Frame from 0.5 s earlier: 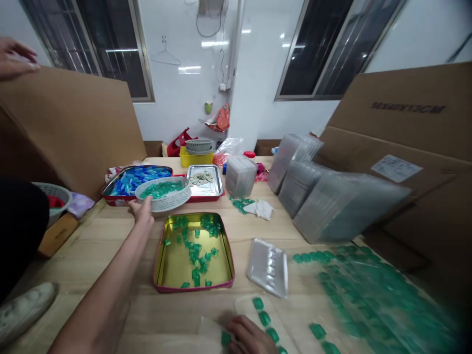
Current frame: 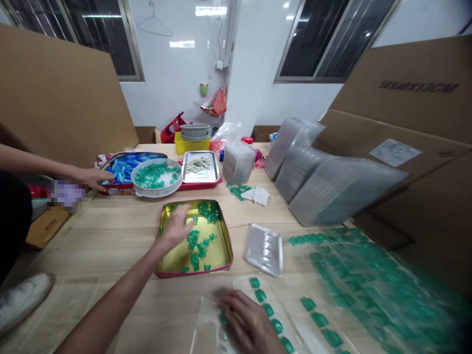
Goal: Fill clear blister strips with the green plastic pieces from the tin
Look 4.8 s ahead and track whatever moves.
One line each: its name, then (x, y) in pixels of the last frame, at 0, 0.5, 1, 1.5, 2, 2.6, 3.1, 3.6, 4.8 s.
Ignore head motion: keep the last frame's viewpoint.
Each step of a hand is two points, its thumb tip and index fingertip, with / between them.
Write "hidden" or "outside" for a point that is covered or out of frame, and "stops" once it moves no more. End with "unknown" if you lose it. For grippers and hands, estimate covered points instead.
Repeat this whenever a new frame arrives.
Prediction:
clear blister strip: (214, 326) (214, 320) outside stops
bunch of green plastic pieces: (208, 212) (207, 216) (207, 250) outside outside outside outside outside outside
green plastic piece: hidden hidden hidden (240, 333) (240, 328) (237, 324) (235, 339) outside (193, 340)
left hand: (191, 222)/(188, 209) (218, 224)/(220, 216) (223, 237)/(218, 239) (241, 349)/(241, 346) (231, 328)/(233, 336) (230, 333)/(230, 320) outside/(239, 348) outside (175, 352)/outside
right hand: (229, 314)/(220, 306) (233, 331)/(225, 325) (240, 329)/(234, 325) (246, 338)/(236, 318) (240, 335)/(236, 324) (240, 327)/(239, 316) (236, 334)/(234, 328) (232, 350)/(230, 344) (200, 341)/(188, 338)

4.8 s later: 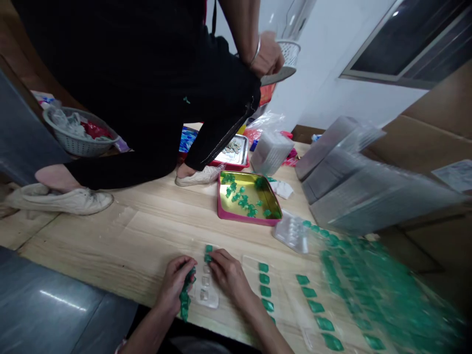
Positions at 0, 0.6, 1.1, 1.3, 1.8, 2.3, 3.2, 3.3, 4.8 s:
bunch of green plastic pieces: (186, 293) (193, 289) (190, 296) (190, 289) (193, 276) (202, 265) (185, 276) (184, 275) (189, 285)
left hand: (198, 256)/(196, 265) (200, 253)/(203, 259) (206, 264)/(203, 268) (209, 262)/(203, 263) (204, 268)/(208, 268) (204, 262)/(209, 262) (200, 250)/(201, 253) (198, 248)/(198, 250) (199, 275)/(204, 274)
right hand: (213, 261)/(205, 256) (204, 268)/(202, 265) (208, 271)/(210, 265) (211, 267)/(213, 261) (214, 271)/(212, 275) (214, 264)/(211, 266) (212, 269)/(205, 268) (212, 267)/(205, 266) (211, 279)/(208, 281)

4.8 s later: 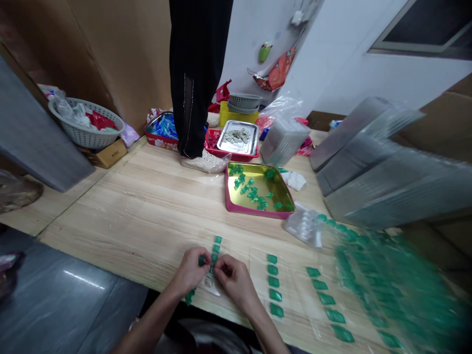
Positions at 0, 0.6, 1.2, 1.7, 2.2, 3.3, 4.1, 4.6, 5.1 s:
clear blister strip: (215, 264) (215, 264) (215, 264) (215, 264) (215, 264) (215, 264) (215, 264) (215, 264) (212, 247)
bunch of green plastic pieces: (196, 275) (196, 274) (191, 268) (197, 275) (194, 276) (190, 281) (191, 279) (186, 297) (183, 293)
left hand: (206, 266)/(211, 265) (206, 264)/(212, 264) (190, 229)/(209, 242) (200, 236)/(215, 247) (213, 257)/(210, 252) (203, 268)/(207, 263) (214, 261)/(209, 260) (206, 264)/(208, 263) (208, 261)/(210, 264)
right hand: (218, 270)/(215, 272) (218, 265)/(216, 269) (216, 253)/(212, 257) (209, 261)/(207, 255) (211, 254)/(216, 251) (223, 249)/(227, 244) (216, 263)/(220, 250) (218, 266)/(215, 270) (216, 266)/(212, 270)

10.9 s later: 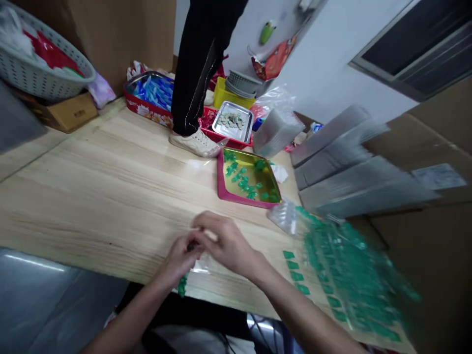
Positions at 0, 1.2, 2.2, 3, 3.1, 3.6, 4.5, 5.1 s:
bunch of green plastic pieces: (184, 275) (193, 274) (196, 279) (196, 299) (195, 301) (196, 308) (193, 265) (193, 246)
green plastic piece: hidden hidden hidden (215, 259) (215, 261) (221, 268) (213, 233) (214, 234)
left hand: (205, 241)/(201, 245) (206, 236)/(207, 245) (198, 226)/(209, 241) (217, 266)/(217, 255) (220, 267)/(218, 259) (222, 273)/(215, 270) (212, 238)/(211, 233) (195, 204)/(202, 218)
right hand: (190, 226)/(192, 233) (219, 227)/(214, 222) (206, 257)/(197, 250) (219, 257)/(218, 256) (219, 262)/(217, 258) (225, 277)/(222, 269) (216, 235)/(215, 234) (216, 230)/(213, 232)

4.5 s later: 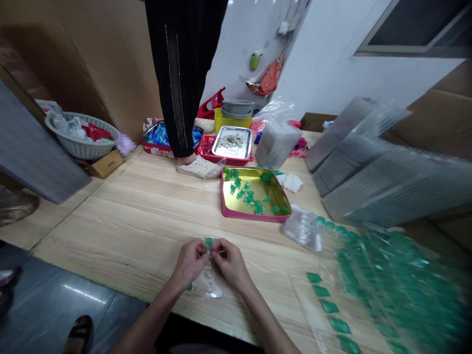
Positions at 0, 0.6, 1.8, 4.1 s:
bunch of green plastic pieces: (192, 283) (191, 264) (190, 267) (195, 263)
left hand: (210, 256)/(209, 252) (191, 224)/(200, 237) (199, 269)/(196, 264) (212, 260)/(207, 255)
right hand: (214, 254)/(213, 253) (212, 248)/(209, 251) (205, 267)/(210, 263) (200, 267)/(203, 268)

